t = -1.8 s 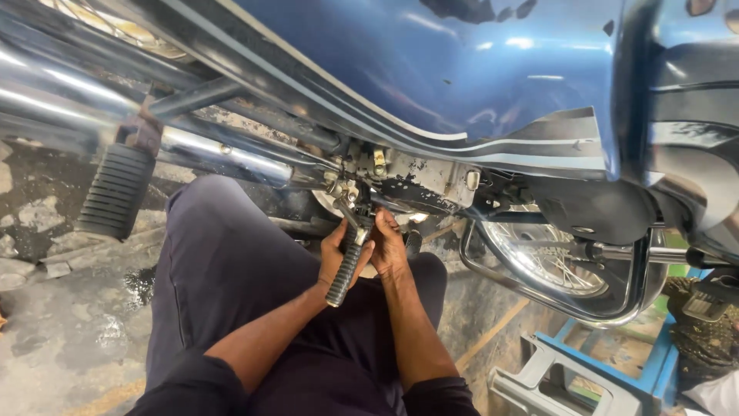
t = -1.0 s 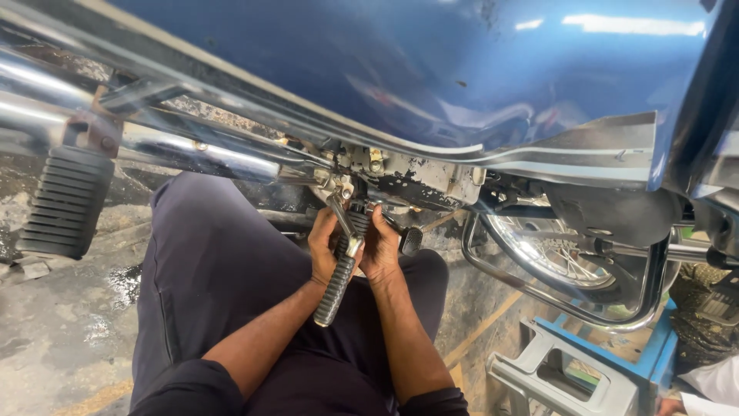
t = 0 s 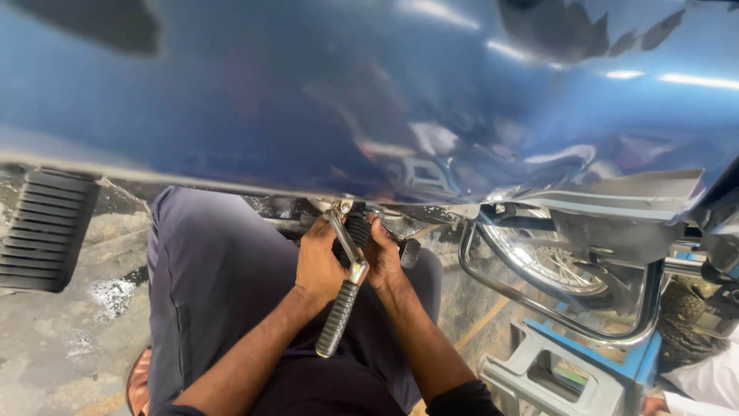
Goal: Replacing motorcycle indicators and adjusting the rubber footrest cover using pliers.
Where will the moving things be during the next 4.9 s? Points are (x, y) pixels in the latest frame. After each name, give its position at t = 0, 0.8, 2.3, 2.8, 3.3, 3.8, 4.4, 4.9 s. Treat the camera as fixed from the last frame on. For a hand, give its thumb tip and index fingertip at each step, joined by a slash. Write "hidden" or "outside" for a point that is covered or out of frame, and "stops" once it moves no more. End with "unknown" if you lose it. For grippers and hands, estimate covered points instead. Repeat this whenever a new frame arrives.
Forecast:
thin metal cotter pin: hidden hidden hidden hidden hidden (277, 286) (283, 282) (289, 265)
left hand: (358, 255)/(346, 219) (360, 268)/(328, 233) unknown
right hand: (379, 223)/(367, 221) (378, 229)/(356, 223) (346, 233)/(349, 232) (338, 286)/(349, 268) (281, 284)/(285, 287) (281, 286)/(284, 297) (297, 279)/(291, 284) (292, 288)/(291, 282)

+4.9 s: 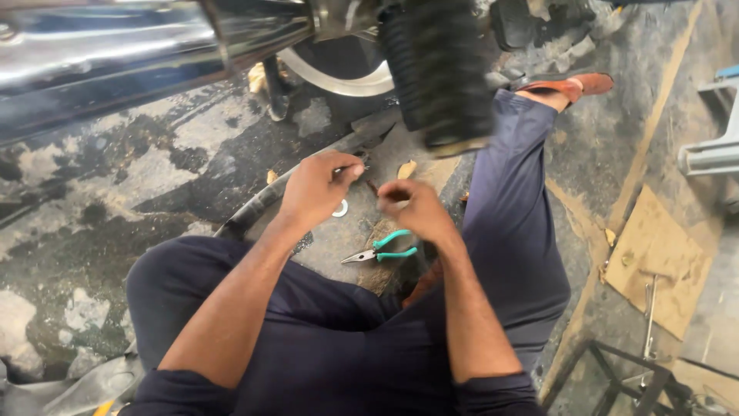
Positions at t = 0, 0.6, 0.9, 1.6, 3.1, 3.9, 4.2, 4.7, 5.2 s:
green-handled needle-nose pliers: (379, 251) (393, 210) (391, 192) (390, 196) (397, 199) (353, 239) (345, 248) stops
thin metal cotter pin: (364, 169) (365, 162) (367, 170) (372, 179) (386, 174) (326, 143) (322, 136) (314, 123) hidden
left hand: (360, 171)/(360, 167) (356, 162)/(362, 167) (361, 168)/(366, 177) (368, 176)/(371, 181) (379, 176)/(379, 177) (309, 134)/(312, 130) (308, 141)/(306, 134) (307, 127)/(311, 126) (332, 89)/(335, 84)
right hand: (389, 196)/(384, 191) (387, 230)/(382, 225) (395, 203)/(404, 167) (390, 203)/(401, 174) (379, 196)/(384, 191) (350, 245)/(359, 240) (349, 257)/(358, 241) (402, 192)/(403, 188) (394, 178)/(398, 179)

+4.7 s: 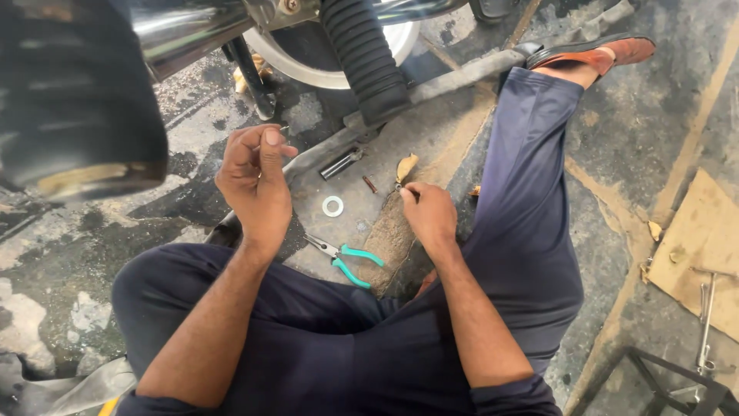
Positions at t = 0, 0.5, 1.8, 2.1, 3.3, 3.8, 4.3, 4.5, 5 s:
thin metal cotter pin: (283, 128) hidden (306, 55) (314, 61) hidden hidden hidden hidden hidden
left hand: (273, 134)/(281, 132) (289, 92)/(295, 85) (289, 56)/(301, 50) (297, 59)/(308, 56) (333, 73)/(337, 61) (325, 81)/(325, 36) (301, 76)/(288, 30) (299, 71)/(286, 20) (294, 75)/(278, 16)
right hand: (403, 193)/(406, 188) (392, 178)/(397, 180) (342, 35)/(324, 26) (346, 36)/(327, 25) (351, 55)/(323, 37) (341, 66)/(325, 51) (340, 67)/(347, 49) (347, 58)/(352, 40) (358, 57)/(357, 37)

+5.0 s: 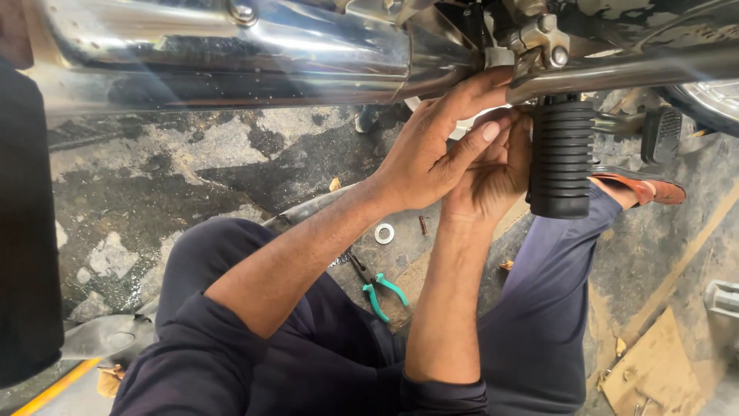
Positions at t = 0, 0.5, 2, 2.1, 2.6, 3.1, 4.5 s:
green-handled needle-nose pliers: (373, 283) (373, 283) (373, 283) (373, 283) (373, 283) (373, 283) (486, 148)
left hand: (494, 128)/(497, 72) (500, 128)/(503, 73) (502, 135)/(503, 86) (502, 136)/(504, 88) (501, 135)/(506, 89) (483, 124)/(498, 96) (439, 91)/(476, 105)
right hand: (522, 126)/(528, 109) (530, 123)/(530, 109) (532, 123)/(507, 102) (528, 124)/(507, 103) (511, 167)/(536, 123) (381, 288)/(406, 257) (477, 158)/(459, 145)

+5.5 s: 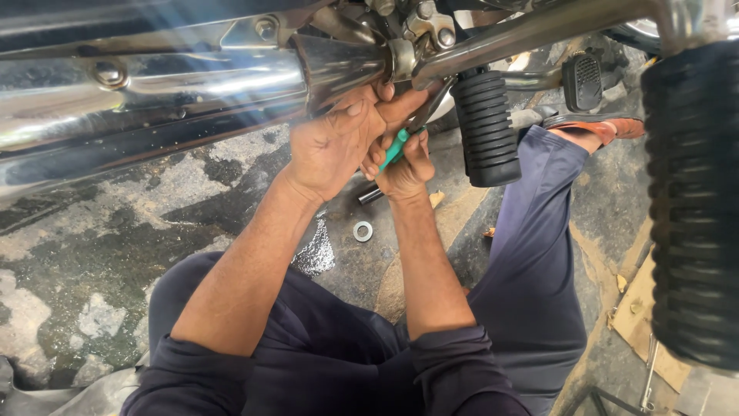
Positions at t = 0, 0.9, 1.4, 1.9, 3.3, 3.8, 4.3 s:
green-handled needle-nose pliers: (405, 132) (395, 163) (396, 216) (395, 140) (396, 142) (407, 143) (417, 148)
left hand: (353, 108)/(384, 107) (362, 95)/(391, 96) (395, 108)/(430, 82) (370, 85)/(414, 64) (358, 95)/(406, 65) (358, 106)/(419, 70) (358, 111)/(423, 75)
right hand: (417, 140)/(387, 147) (393, 172)/(375, 167) (395, 230)/(369, 225) (385, 157)/(368, 142) (372, 152)/(387, 123) (379, 157)/(430, 131) (386, 185)/(449, 141)

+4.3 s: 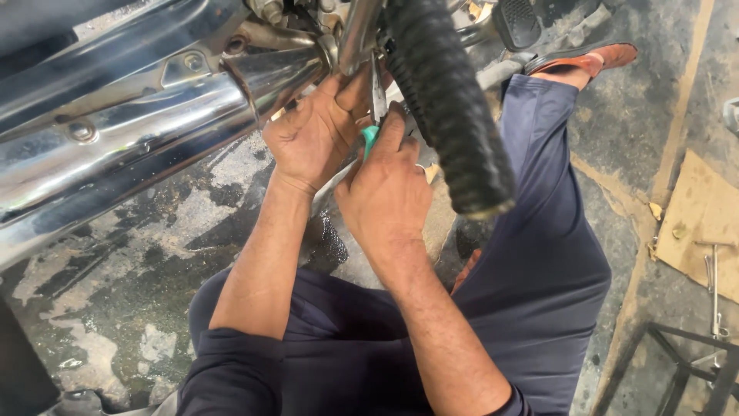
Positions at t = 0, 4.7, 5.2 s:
green-handled needle-nose pliers: (375, 125) outside outside
right hand: (357, 166)/(402, 111) outside outside

